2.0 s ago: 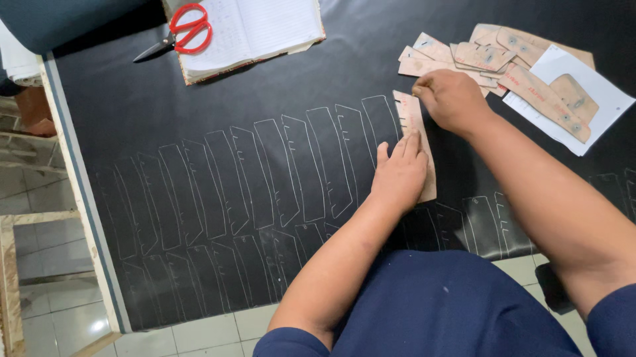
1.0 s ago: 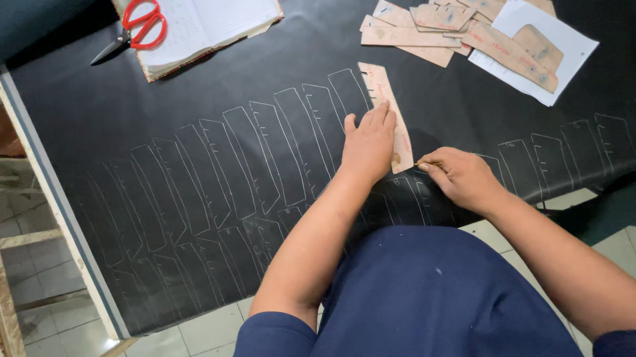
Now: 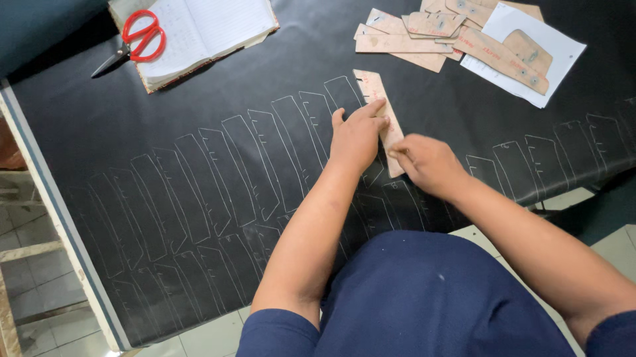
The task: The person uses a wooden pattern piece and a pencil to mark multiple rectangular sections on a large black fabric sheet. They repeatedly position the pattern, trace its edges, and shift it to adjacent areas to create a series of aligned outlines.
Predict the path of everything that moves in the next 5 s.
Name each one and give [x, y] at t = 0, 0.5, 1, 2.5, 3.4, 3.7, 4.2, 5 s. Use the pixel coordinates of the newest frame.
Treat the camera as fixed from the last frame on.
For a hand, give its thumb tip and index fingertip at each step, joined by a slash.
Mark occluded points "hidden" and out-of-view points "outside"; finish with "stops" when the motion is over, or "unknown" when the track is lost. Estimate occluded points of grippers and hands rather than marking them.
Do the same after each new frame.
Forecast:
notched tan pattern strip: [384, 121] [384, 125] [381, 125] [411, 104] [406, 111] stops
small yellow pencil: [394, 152] [446, 93] hidden hidden [437, 128] stops
pile of tan pattern pieces: [457, 35] [457, 35] [469, 4] [482, 10] stops
white paper sheets: [524, 55] [524, 55] [531, 40] [520, 46] stops
left hand: [378, 128]/[388, 123] [390, 150]/[382, 120] [383, 152]/[369, 119] [380, 140]/[374, 110] [412, 158]/[398, 119] unknown
right hand: [393, 155]/[394, 151] [438, 114]/[435, 93] [424, 58]/[419, 38] [431, 163]/[424, 153] [431, 148]/[423, 122] stops

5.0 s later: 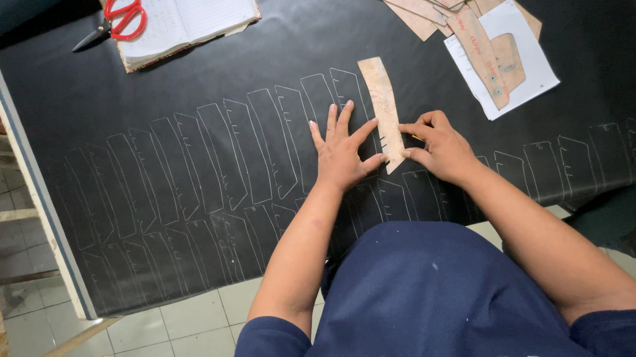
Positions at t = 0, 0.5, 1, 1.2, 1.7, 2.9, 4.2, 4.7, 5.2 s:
small yellow pencil: [415, 136] [416, 137] [417, 136] hidden hidden [388, 55] [398, 174] [394, 162] [390, 144]
left hand: [385, 160]/[375, 122] [385, 160]/[375, 122] [385, 160]/[377, 123] [393, 156]/[395, 139] [404, 160]/[398, 149] [402, 153]/[399, 138] [387, 146]/[391, 130] [383, 133]/[391, 132] [382, 134]/[387, 136]
right hand: [406, 155]/[401, 128] [406, 154]/[401, 128] [407, 154]/[403, 130] [407, 126]/[402, 119] [376, 129]/[381, 129] [388, 53]/[390, 53] [400, 178]/[397, 172] [399, 163]/[396, 158] [396, 147]/[394, 142]

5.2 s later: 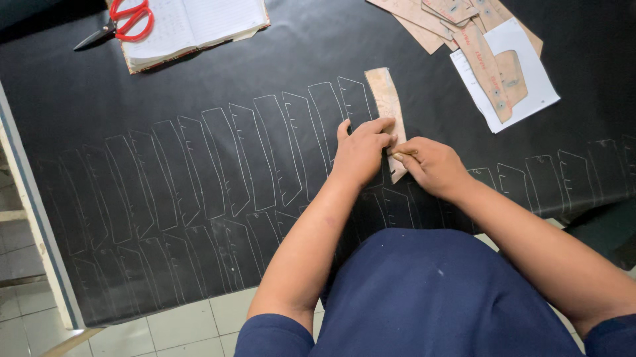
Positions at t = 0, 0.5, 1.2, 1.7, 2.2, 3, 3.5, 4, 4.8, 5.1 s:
small yellow pencil: [394, 154] [394, 144] [463, 156] [466, 147] [468, 139] [472, 168] [497, 183] [508, 199] [457, 202] [496, 190]
left hand: [386, 143]/[390, 146] [383, 146]/[393, 143] [351, 199]/[353, 181] [172, 239]/[151, 235] [166, 241]/[146, 237] [262, 223]/[252, 211] [308, 216]/[296, 202] [361, 214]/[351, 195] [353, 213]/[342, 195] [352, 214]/[340, 196]
right hand: [400, 156]/[398, 151] [398, 147]/[397, 142] [465, 158]/[461, 151] unknown

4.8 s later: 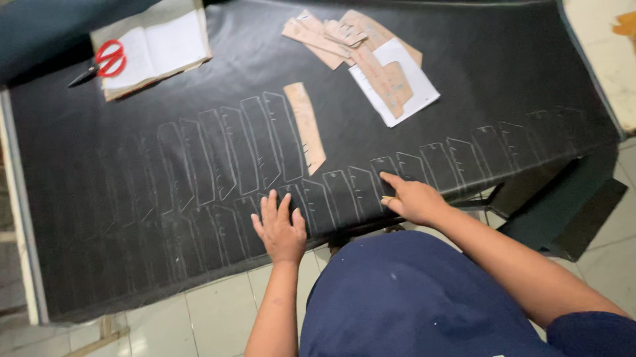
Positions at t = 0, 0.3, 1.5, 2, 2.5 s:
small yellow pencil: [389, 197] [422, 185] hidden hidden hidden
left hand: [297, 212]/[287, 196] [296, 213]/[285, 197] [307, 211]/[298, 195] [304, 212]/[299, 198] [289, 222]/[287, 208]
right hand: [385, 201]/[385, 173] [415, 188]/[431, 158] unknown

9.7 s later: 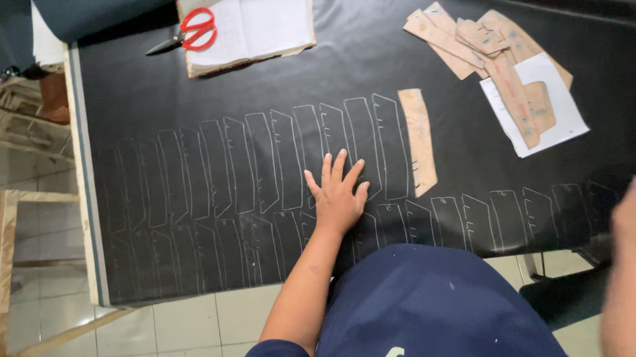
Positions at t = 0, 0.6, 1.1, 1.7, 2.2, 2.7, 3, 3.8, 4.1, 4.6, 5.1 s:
notched tan pattern strip: [419, 141] [417, 141] [417, 128] [454, 169] [442, 130] [439, 136] [440, 138] [441, 137] [441, 137] [433, 134] [435, 135]
small yellow pencil: hidden [430, 170] [500, 118] [495, 150] [461, 151] [459, 160] [460, 160] [461, 164] [460, 164] [444, 153] [434, 180]
left hand: [366, 185]/[360, 161] [415, 185]/[406, 155] [409, 174]/[398, 148] [401, 161]/[404, 160] [430, 170]/[424, 137] [430, 173]/[426, 142] [429, 175]/[426, 146] [431, 172]/[428, 145] [429, 172]/[430, 149] [466, 196]/[456, 178] [473, 206]/[477, 183]
right hand: [615, 181]/[621, 179] [427, 171]/[432, 150] [492, 124]/[495, 104] [482, 151]/[464, 171] [447, 160]/[460, 147] [449, 171]/[449, 149] [450, 173]/[450, 151] [452, 178]/[449, 150] [451, 179]/[449, 151] [445, 153]/[443, 151] [432, 185]/[431, 184]

